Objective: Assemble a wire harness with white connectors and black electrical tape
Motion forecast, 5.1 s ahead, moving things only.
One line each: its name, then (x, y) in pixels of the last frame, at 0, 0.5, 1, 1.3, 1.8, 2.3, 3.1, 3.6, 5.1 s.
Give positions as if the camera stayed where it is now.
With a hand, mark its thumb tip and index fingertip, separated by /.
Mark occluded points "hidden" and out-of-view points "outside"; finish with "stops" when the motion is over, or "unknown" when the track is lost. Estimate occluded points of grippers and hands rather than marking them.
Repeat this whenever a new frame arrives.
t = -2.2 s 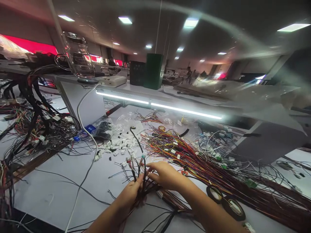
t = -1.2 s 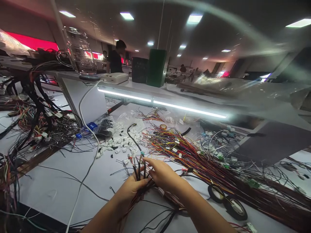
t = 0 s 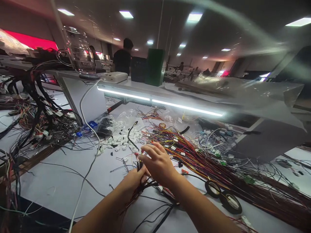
multicolored wire harness with black sleeves and connectors: (141, 184) (141, 182) (143, 179) (146, 178) (150, 177) (142, 166) (141, 170) (141, 171) (148, 173)
left hand: (149, 165)/(146, 179) (139, 150)/(141, 163) (138, 146)/(142, 157) (147, 149)/(155, 153) (148, 188)/(151, 186) (80, 173)/(86, 163) (129, 186)/(129, 189) (125, 178)/(127, 181) (129, 180)/(135, 179)
right hand: (145, 165)/(140, 164) (143, 184)/(146, 186) (159, 167)/(159, 178) (146, 172)/(149, 168) (156, 156)/(157, 159) (173, 145)/(172, 147) (170, 149)/(169, 149) (168, 150)/(166, 151) (174, 149)/(171, 149)

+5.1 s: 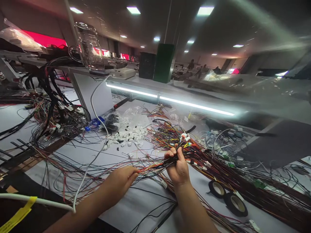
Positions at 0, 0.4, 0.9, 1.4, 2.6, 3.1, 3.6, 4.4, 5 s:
multicolored wire harness with black sleeves and connectors: (153, 168) (157, 168) (161, 174) (160, 178) (158, 175) (158, 172) (154, 169) (156, 173) (157, 172)
left hand: (135, 174)/(140, 174) (146, 169)/(148, 159) (162, 174)/(169, 169) (165, 177)/(165, 174) (158, 172)/(163, 166) (165, 160)/(168, 168) (161, 149)/(160, 147) (160, 152)/(161, 155) (157, 145)/(156, 147)
right hand: (180, 146)/(177, 146) (177, 146)/(172, 143) (173, 155)/(164, 152) (167, 172)/(163, 157) (170, 173)/(168, 165) (168, 168)/(168, 162) (156, 171)/(157, 164) (155, 174)/(151, 171) (161, 167)/(154, 178)

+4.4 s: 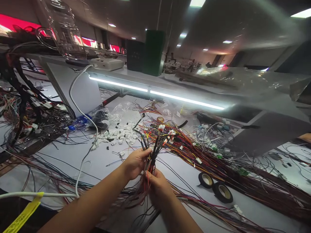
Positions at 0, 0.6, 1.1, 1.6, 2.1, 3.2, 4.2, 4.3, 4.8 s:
left hand: (152, 150)/(152, 153) (149, 143)/(147, 145) (150, 146)/(151, 150) (154, 148)/(153, 153) (157, 151)/(155, 153) (148, 153)/(157, 161) (156, 162)/(155, 158) (157, 163)/(156, 158) (160, 161)/(156, 154)
right hand: (146, 173)/(143, 170) (153, 165)/(146, 177) (151, 168)/(152, 171) (158, 152)/(156, 152) (160, 151)/(162, 146) (161, 151)/(167, 163) (167, 146)/(165, 154) (164, 146)/(159, 151) (167, 142)/(169, 146)

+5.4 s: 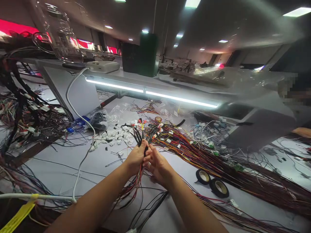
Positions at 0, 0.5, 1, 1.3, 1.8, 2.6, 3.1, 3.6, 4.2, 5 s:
multicolored wire harness with black sleeves and connectors: (139, 173) (138, 155) (135, 163) (138, 158) (135, 174) (135, 176) (134, 171) (136, 165) (130, 170) (130, 169)
left hand: (148, 140)/(148, 147) (136, 124)/(138, 131) (131, 118)/(133, 124) (122, 117)/(123, 122) (119, 132)/(120, 135) (119, 139)/(121, 139) (119, 140)/(122, 141) (127, 141)/(129, 145) (124, 139)/(125, 147) (125, 140)/(127, 149)
right hand: (153, 147)/(147, 148) (135, 165)/(134, 163) (129, 189)/(129, 174) (144, 171)/(140, 178) (152, 183)/(148, 173) (147, 171)/(143, 163) (158, 145)/(156, 144) (138, 167)/(131, 165) (184, 141)/(166, 134) (133, 160)/(134, 155)

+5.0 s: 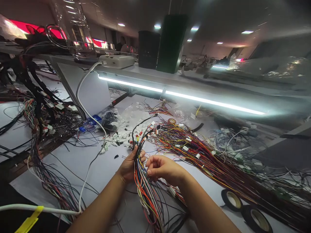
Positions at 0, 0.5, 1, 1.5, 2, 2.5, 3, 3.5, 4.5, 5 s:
multicolored wire harness with black sleeves and connectors: (143, 183) (147, 187) (146, 187) (148, 187) (149, 187) (156, 187) (158, 187) (158, 189) (162, 189) (162, 189)
left hand: (138, 146)/(140, 158) (141, 146)/(143, 159) (141, 147)/(142, 158) (143, 151)/(145, 161) (142, 151)/(147, 161) (147, 167)/(149, 147) (148, 163)/(146, 143) (149, 165)/(147, 144) (153, 167)/(151, 145) (155, 167)/(152, 146)
right hand: (148, 175)/(148, 167) (154, 172)/(154, 165) (145, 178)/(147, 180) (148, 170)/(148, 174) (149, 172)/(147, 170) (156, 168)/(155, 165) (155, 171)/(155, 169) (159, 175)/(156, 169) (160, 169)/(163, 173) (159, 167)/(159, 168)

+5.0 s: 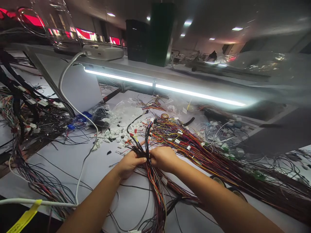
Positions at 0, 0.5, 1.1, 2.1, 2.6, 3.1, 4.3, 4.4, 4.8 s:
multicolored wire harness with black sleeves and connectors: (154, 180) (154, 180) (153, 179) (155, 175) (148, 168) (150, 172) (153, 178) (154, 179) (152, 174)
left hand: (147, 160)/(145, 140) (148, 159)/(148, 142) (143, 157)/(147, 146) (142, 154)/(137, 171) (130, 141)/(122, 130) (135, 143)/(137, 135) (135, 161)/(134, 167) (137, 170)/(135, 179) (142, 177)/(147, 162)
right hand: (152, 160)/(152, 161) (153, 157)/(152, 157) (170, 136)/(167, 137) (149, 143)/(150, 134) (141, 151)/(142, 139) (146, 149)/(140, 142) (141, 161)/(134, 156) (140, 162)/(134, 157) (146, 143)/(143, 137)

